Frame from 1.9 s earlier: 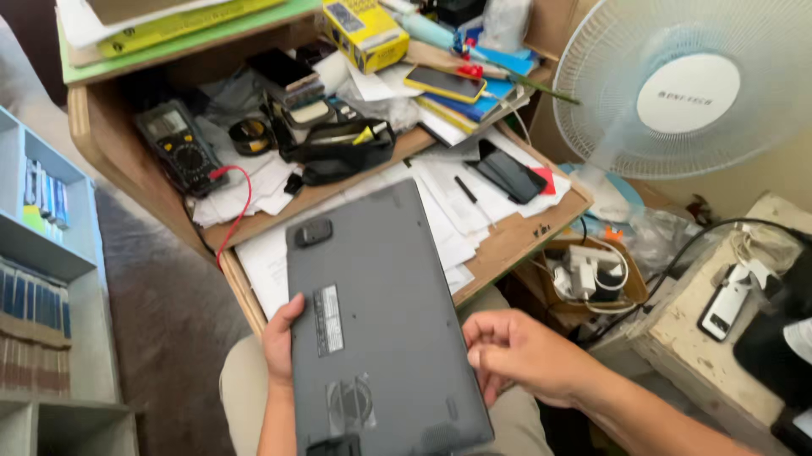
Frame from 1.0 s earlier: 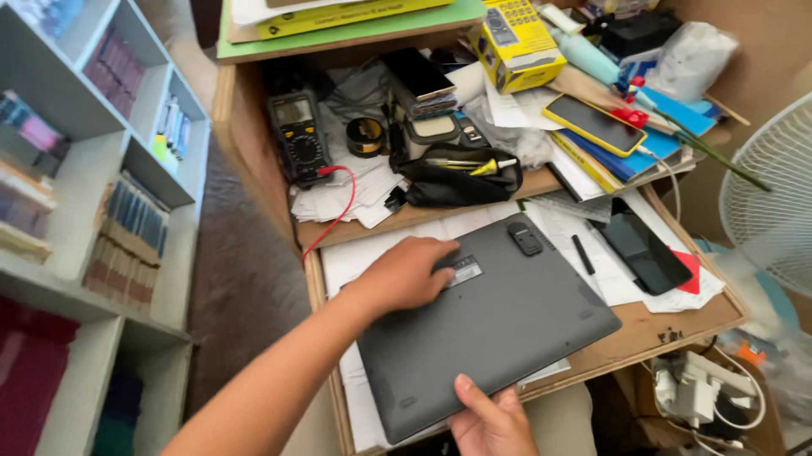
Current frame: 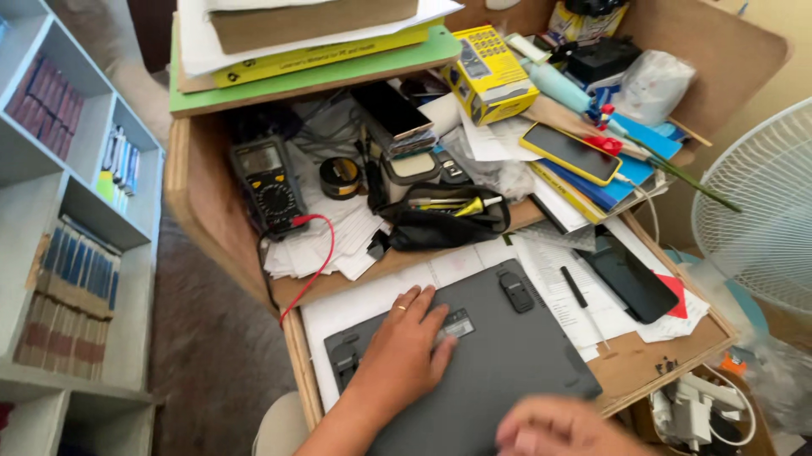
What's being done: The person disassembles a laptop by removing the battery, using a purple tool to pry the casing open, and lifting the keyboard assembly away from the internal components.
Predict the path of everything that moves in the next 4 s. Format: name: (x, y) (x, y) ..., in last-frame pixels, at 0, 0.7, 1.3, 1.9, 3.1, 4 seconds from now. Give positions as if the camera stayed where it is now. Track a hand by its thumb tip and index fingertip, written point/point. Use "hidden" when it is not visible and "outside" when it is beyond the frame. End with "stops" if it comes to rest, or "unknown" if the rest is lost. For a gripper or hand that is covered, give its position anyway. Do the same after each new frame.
black zippered tool pouch: (444, 220) (448, 229) (441, 227) (434, 226) (441, 230) (439, 243)
yellow and black glue tube: (462, 206) (462, 206) (452, 212) (445, 208) (449, 235) (470, 267)
left hand: (456, 339)/(448, 304) (461, 291)/(470, 255) (445, 293)/(457, 254) (439, 283)/(449, 258) (440, 254)/(442, 252) (440, 266)/(451, 257)

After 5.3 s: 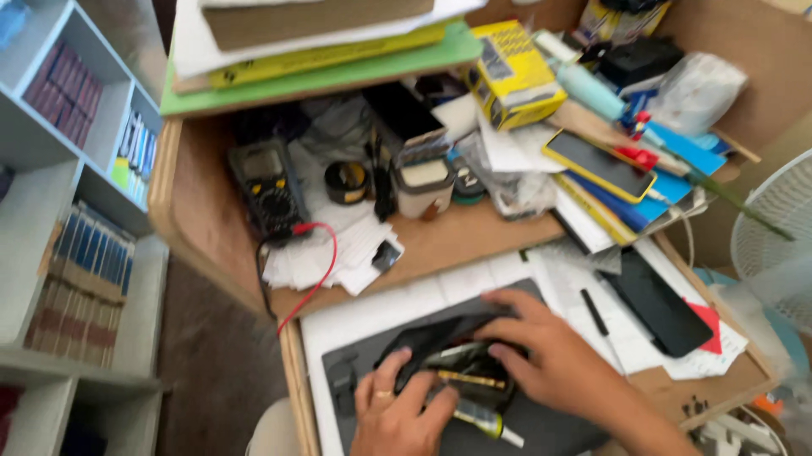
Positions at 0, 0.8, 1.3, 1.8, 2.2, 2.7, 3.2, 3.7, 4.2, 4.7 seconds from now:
black zippered tool pouch: (447, 361) (455, 362) (455, 358) (458, 355) (458, 358) (470, 369) (487, 363) (488, 218) (474, 235) (457, 245)
purple pry tool: hidden (474, 367) (474, 367) (474, 367) (474, 367) (537, 357) (559, 341) (624, 336) (577, 357) outside
yellow and black glue tube: (480, 418) (476, 417) (478, 408) (480, 406) (481, 412) (480, 407) (488, 362) (492, 213) (485, 232) (470, 236)
left hand: (448, 397)/(454, 395) (429, 410)/(449, 399) (435, 403)/(453, 392) (435, 400)/(455, 392) (434, 403)/(456, 397) (439, 404)/(448, 376) (470, 375)/(468, 345) (471, 229)/(461, 227) (457, 280)/(456, 227) outside
right hand: (497, 346)/(474, 342) (500, 371)/(504, 372) (508, 370)/(511, 368) (502, 366)/(509, 367) (517, 376)/(515, 375) (580, 358)/(569, 355) (632, 340)/(614, 342) (686, 334)/(683, 343) (634, 350)/(627, 356) outside

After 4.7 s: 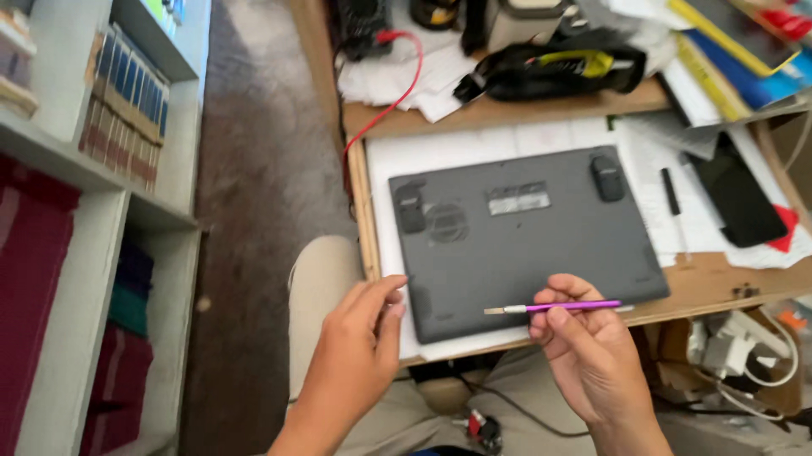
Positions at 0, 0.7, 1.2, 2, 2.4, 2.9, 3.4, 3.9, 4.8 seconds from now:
dark gray laptop: (527, 241) (527, 241) (527, 241) (520, 254) (537, 248) (528, 250) (519, 257) stops
purple pry tool: (558, 307) (655, 300) (704, 261) (728, 350) (602, 369) (538, 361) (503, 351) (491, 350) (484, 379)
left hand: (395, 306)/(407, 280) (404, 340)/(401, 298) (410, 329)/(405, 295) (434, 356)/(418, 292) (413, 295)/(439, 285) (407, 307)/(436, 294) (415, 324)/(438, 316) (416, 325)/(435, 321) (421, 329)/(438, 335)
right hand: (557, 309)/(557, 284) (675, 276)/(653, 286) (686, 270)/(661, 273) (768, 346)/(703, 325) (530, 381)/(537, 368) (470, 369)/(477, 347) (461, 371)/(453, 357) (455, 372)/(448, 359) (453, 389)/(444, 377)

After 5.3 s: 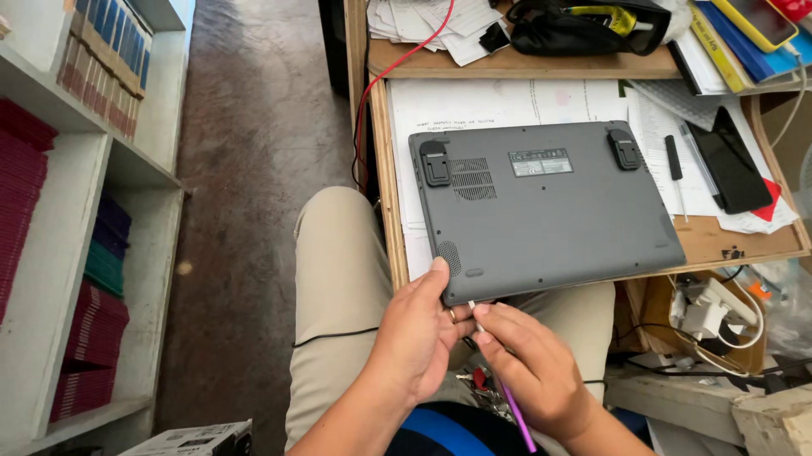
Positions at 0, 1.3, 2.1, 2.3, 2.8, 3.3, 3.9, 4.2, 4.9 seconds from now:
dark gray laptop: (546, 208) (560, 200) (547, 192) (543, 195) (522, 210) (503, 206) (573, 203) (567, 205) (553, 199)
purple pry tool: (504, 384) (509, 378) (495, 359) (603, 377) (650, 77) (691, 124) stops
left hand: (444, 262)/(471, 266) (475, 304)/(488, 265) (443, 287)/(415, 235) (442, 287)/(414, 237) (433, 269)/(440, 238) (419, 291)/(414, 254) (486, 308)/(480, 255) (484, 310)/(478, 259) (470, 313)/(441, 269)
right hand: (488, 351)/(484, 335) (497, 344)/(488, 326) (474, 321)/(474, 312) (508, 304)/(516, 299) (644, 118)/(628, 111) (682, 168)/(695, 146) (505, 303)/(518, 294) (509, 300)/(520, 289) (577, 276)/(585, 266)

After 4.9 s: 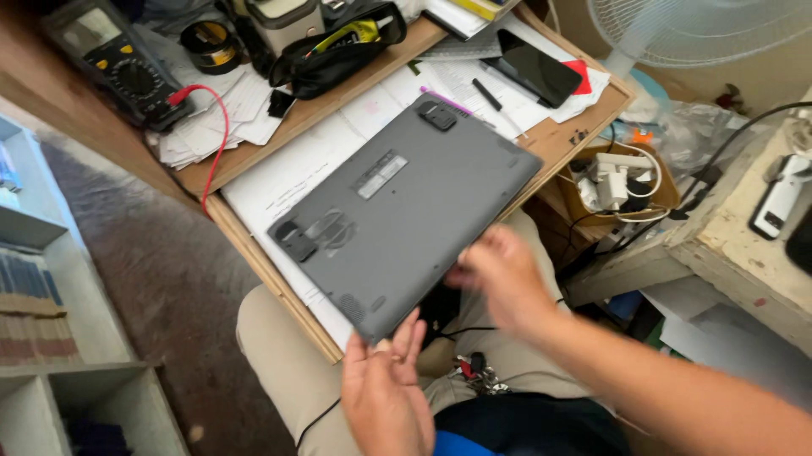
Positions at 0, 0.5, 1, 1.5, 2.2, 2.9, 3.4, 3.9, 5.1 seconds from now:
dark gray laptop: (403, 213) (399, 220) (397, 225) (392, 234) (398, 225) (397, 232) (396, 229) (381, 242) (389, 240)
left hand: (392, 353)/(358, 326) (389, 361)/(371, 315) (363, 370)/(345, 334) (342, 372)/(308, 351) (339, 350)/(288, 327) (360, 336)/(289, 328) (342, 336)/(274, 327) (295, 316)/(235, 286) (388, 335)/(364, 291)
right hand: (461, 261)/(464, 247) (494, 216)/(552, 143) (526, 185)/(533, 153) (545, 184)/(549, 175) (541, 199)/(549, 172) (525, 230)/(533, 195) (542, 219)/(545, 192) (523, 313)/(520, 258) (500, 336)/(487, 304)

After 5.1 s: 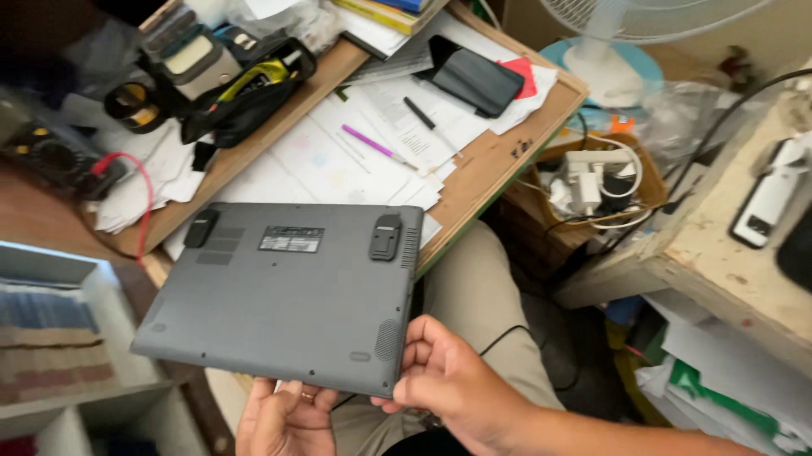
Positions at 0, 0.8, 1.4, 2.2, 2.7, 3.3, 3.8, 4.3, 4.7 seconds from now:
dark gray laptop: (289, 294) (295, 303) (292, 305) (293, 307) (293, 307) (290, 310) stops
left hand: (298, 389)/(280, 341) (303, 398)/(292, 357) (371, 417)/(297, 360) (373, 418)/(325, 363) (377, 421)/(327, 362) (373, 424)/(328, 370) (372, 424)/(329, 370) (370, 420)/(332, 375) (368, 425)/(336, 379)
right hand: (398, 394)/(392, 355) (414, 334)/(409, 263) (412, 338)/(428, 241) (413, 320)/(434, 225) (409, 330)/(431, 240) (405, 342)/(431, 240) (403, 329)/(383, 280) (402, 334)/(384, 283) (409, 333)/(386, 294)

